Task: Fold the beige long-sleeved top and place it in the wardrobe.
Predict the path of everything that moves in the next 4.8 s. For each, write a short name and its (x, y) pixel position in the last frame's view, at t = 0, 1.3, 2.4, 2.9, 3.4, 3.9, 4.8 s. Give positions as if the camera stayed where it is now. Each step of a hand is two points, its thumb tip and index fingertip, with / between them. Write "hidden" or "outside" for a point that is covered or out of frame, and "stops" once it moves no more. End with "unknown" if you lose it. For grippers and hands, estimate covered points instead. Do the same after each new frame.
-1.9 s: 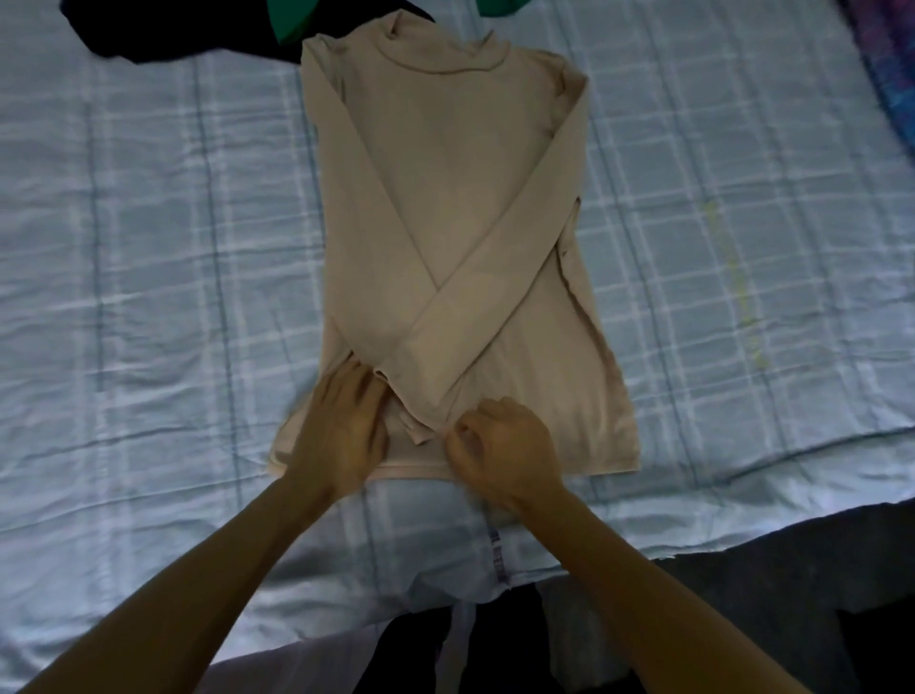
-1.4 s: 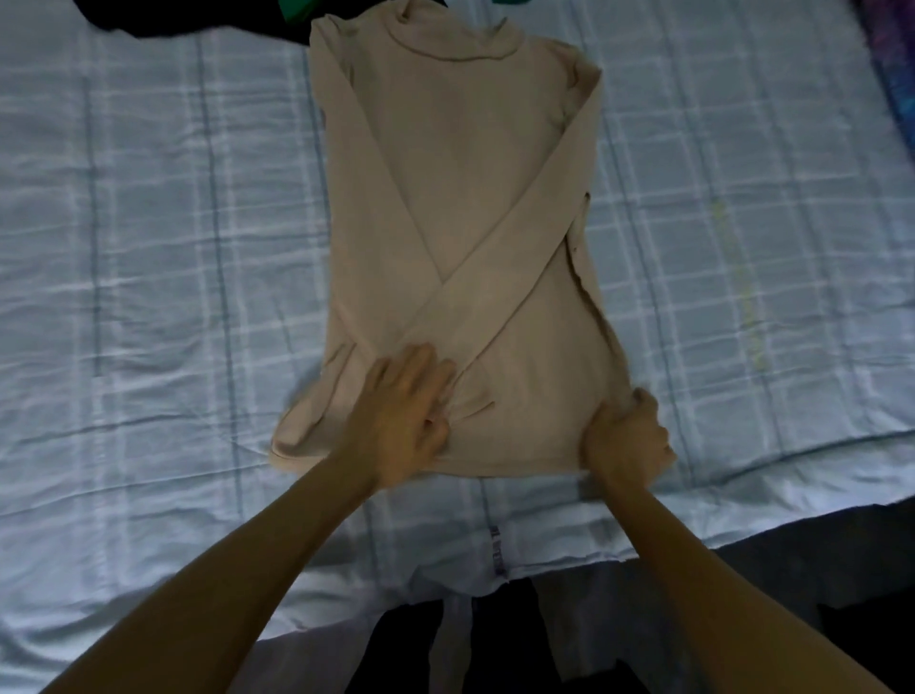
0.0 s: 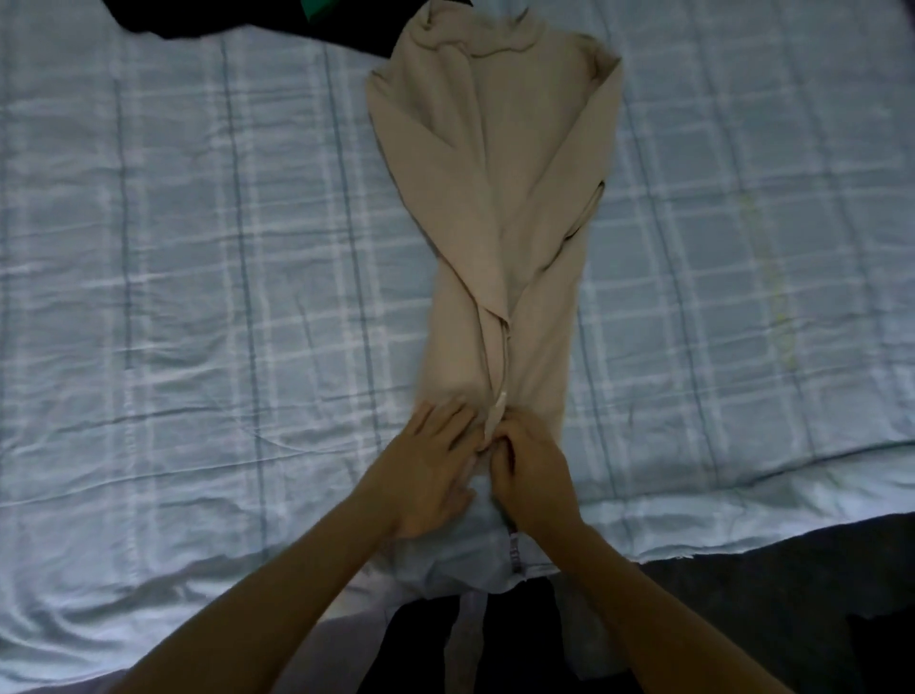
beige long-sleeved top: (500, 229) (498, 207) (492, 234) (496, 218) (510, 230) (509, 238) (511, 229)
left hand: (469, 487)/(480, 427) (413, 100)/(403, 111) (473, 153)/(448, 123) (405, 322)/(408, 303) (442, 393)/(456, 356) (452, 469)/(459, 402) (449, 267)/(441, 228)
right hand: (499, 439)/(489, 432) (582, 108)/(623, 104) (520, 133)/(529, 104) (471, 375)/(467, 366) (508, 397)/(500, 357) (474, 486)/(480, 418) (575, 289)/(574, 246)

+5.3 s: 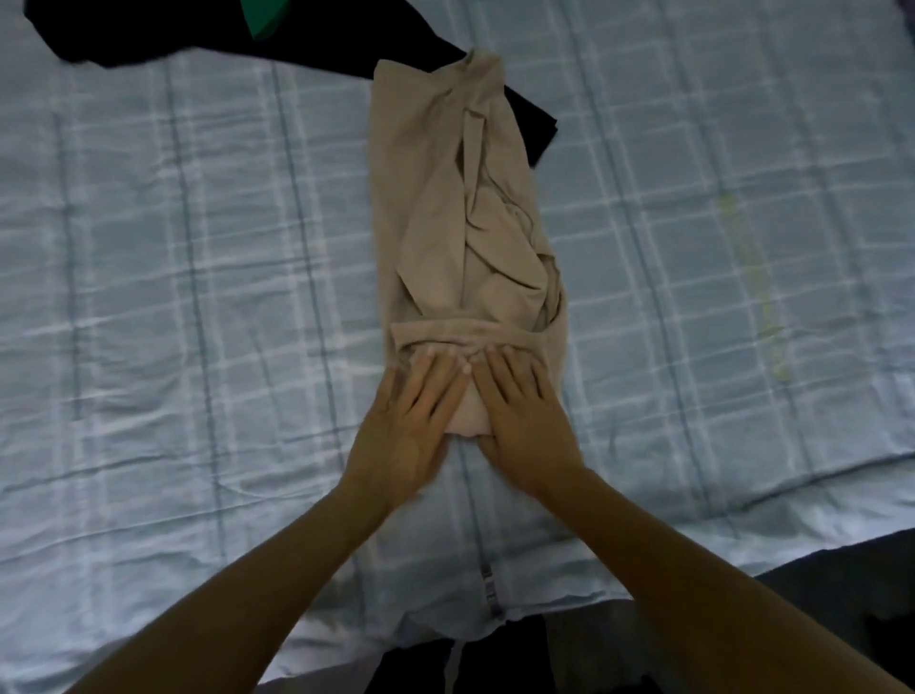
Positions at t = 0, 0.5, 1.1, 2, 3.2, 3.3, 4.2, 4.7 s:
beige long-sleeved top: (463, 250) (453, 317) (461, 270) (425, 287) hidden hidden hidden hidden
left hand: (444, 428)/(455, 368) (461, 452)/(463, 429) (418, 358)/(443, 303) (435, 377)/(398, 289) unknown
right hand: (477, 426)/(480, 360) (491, 434)/(507, 431) (486, 349)/(467, 307) (438, 383)/(416, 276) unknown

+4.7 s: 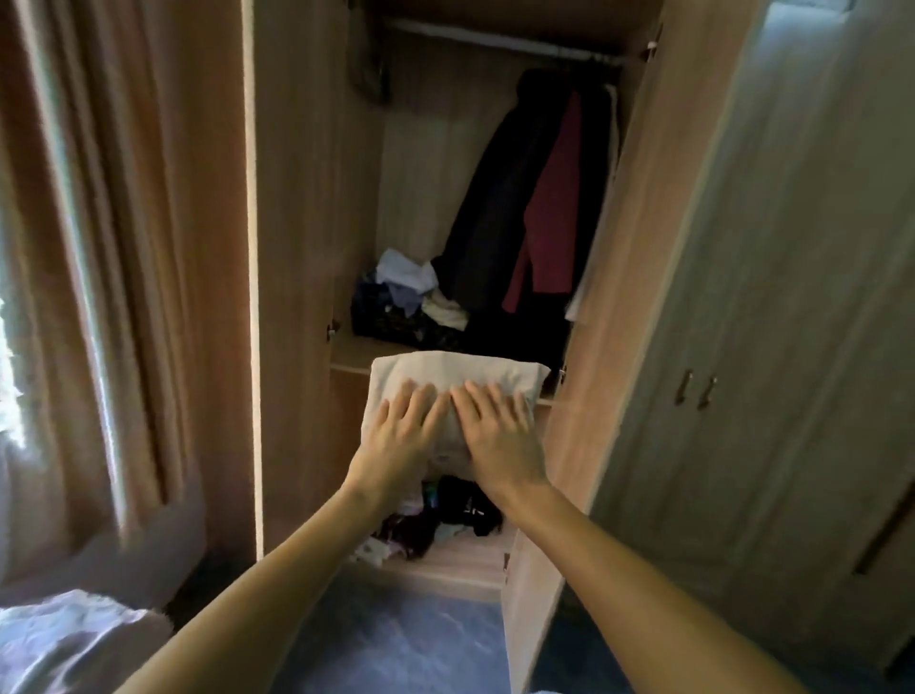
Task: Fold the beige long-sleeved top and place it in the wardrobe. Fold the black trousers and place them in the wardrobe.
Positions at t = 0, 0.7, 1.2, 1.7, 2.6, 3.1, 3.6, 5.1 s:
beige long-sleeved top: (452, 398) (420, 350) (399, 345) (384, 350) (379, 356) (379, 356) hidden hidden
left hand: (430, 455)/(442, 398) (416, 385)/(414, 349) (399, 374)/(396, 343) (385, 372)/(379, 349) (424, 356)/(416, 356) (455, 449)/(455, 453) (637, 639)/(651, 642) outside
right hand: (455, 451)/(461, 395) (422, 384)/(423, 348) (410, 371)/(405, 346) (390, 362)/(391, 349) (433, 361)/(434, 357) (483, 478)/(487, 483) (670, 677)/(681, 693) outside

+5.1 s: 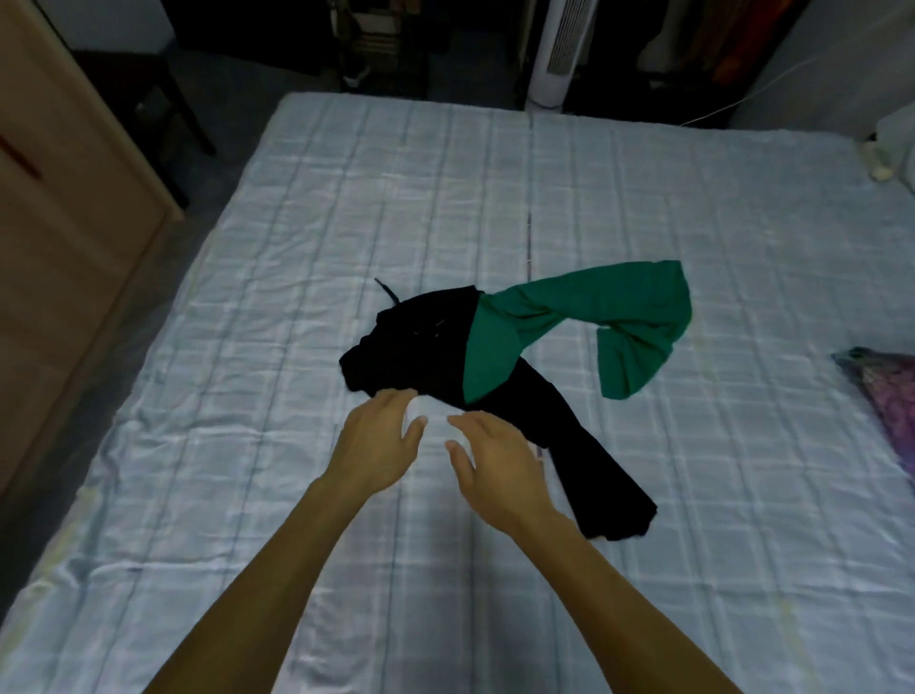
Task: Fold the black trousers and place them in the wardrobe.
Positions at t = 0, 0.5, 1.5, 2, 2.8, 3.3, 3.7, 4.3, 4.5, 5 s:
black trousers: (479, 401) (479, 401) (373, 451) (398, 676) outside outside outside outside hidden outside
left hand: (424, 416)/(412, 393) (419, 347)/(395, 302) (354, 305)/(390, 285) (38, 401)/(202, 386) outside outside (243, 621)/(329, 576) unknown
right hand: (450, 440)/(452, 423) (442, 380)/(442, 373) (364, 403)/(387, 328) (522, 569)/(520, 509) unknown

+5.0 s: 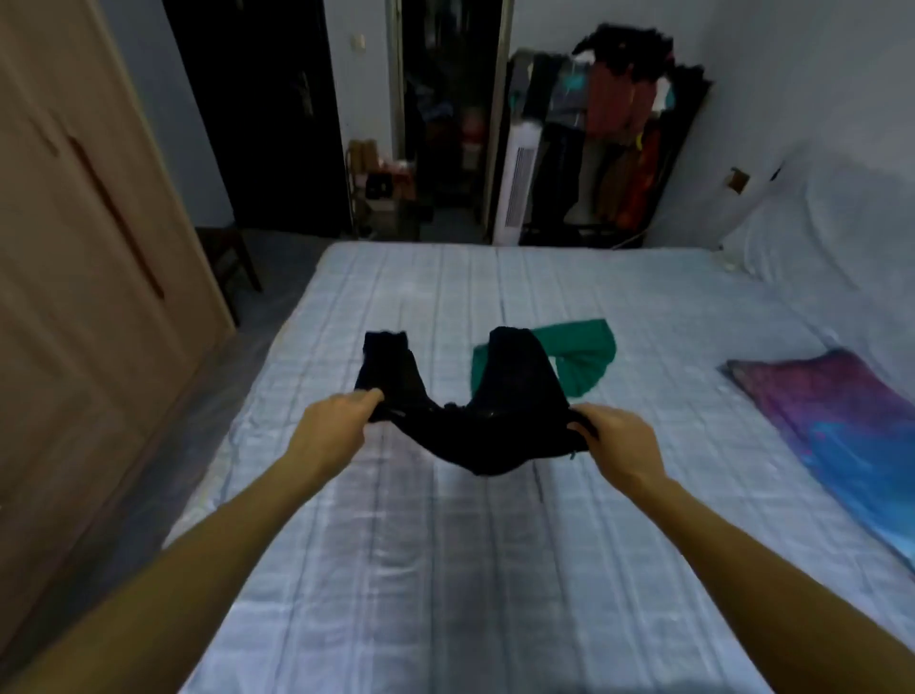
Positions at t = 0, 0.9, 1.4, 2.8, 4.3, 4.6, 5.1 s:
black trousers: (465, 422) (456, 567) (458, 570) (397, 483) (391, 464) (387, 497) (387, 535)
left hand: (347, 418)/(376, 399) outside/(430, 687) outside/(429, 672) (435, 461)/(433, 443) (379, 432)/(374, 430) (374, 484)/(373, 488) (347, 571)/(343, 564)
right hand: (572, 424)/(569, 414) outside (512, 664)/(519, 633) (485, 463)/(485, 444) (398, 432)/(402, 421) (391, 479)/(392, 464) (389, 593)/(390, 566)

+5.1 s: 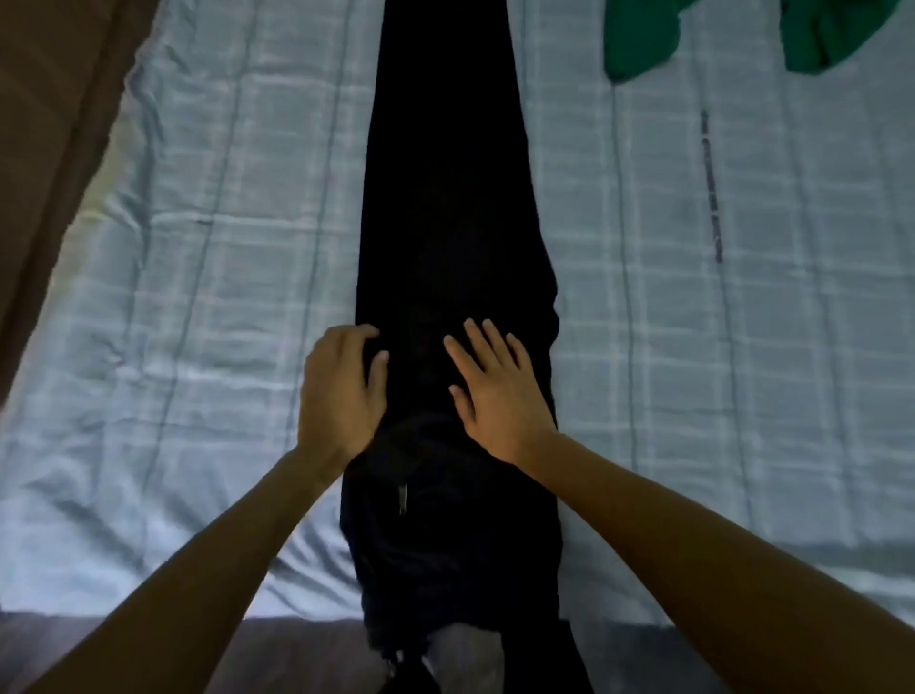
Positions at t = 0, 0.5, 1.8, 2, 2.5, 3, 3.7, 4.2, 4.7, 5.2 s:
black trousers: (450, 293) (448, 335) (454, 240) (455, 215) (459, 236) (457, 220) (474, 272) (476, 259) (480, 254) (488, 240)
left hand: (382, 349)/(375, 336) (393, 624)/(427, 529) (414, 431)/(423, 371) (409, 414)/(437, 389) (373, 340)/(405, 280) (422, 371)/(438, 313) (455, 327)/(444, 296) (442, 361)/(454, 332) (436, 224)/(425, 176) (474, 308)/(463, 223)
right hand: (456, 385)/(454, 343) (446, 606)/(459, 530) (484, 428)/(465, 373) (489, 423)/(470, 386) (538, 326)/(522, 261) (496, 376)/(486, 319) (504, 338)/(495, 298) (494, 363)/(487, 332) (540, 222)/(537, 173) (476, 301)/(481, 210)

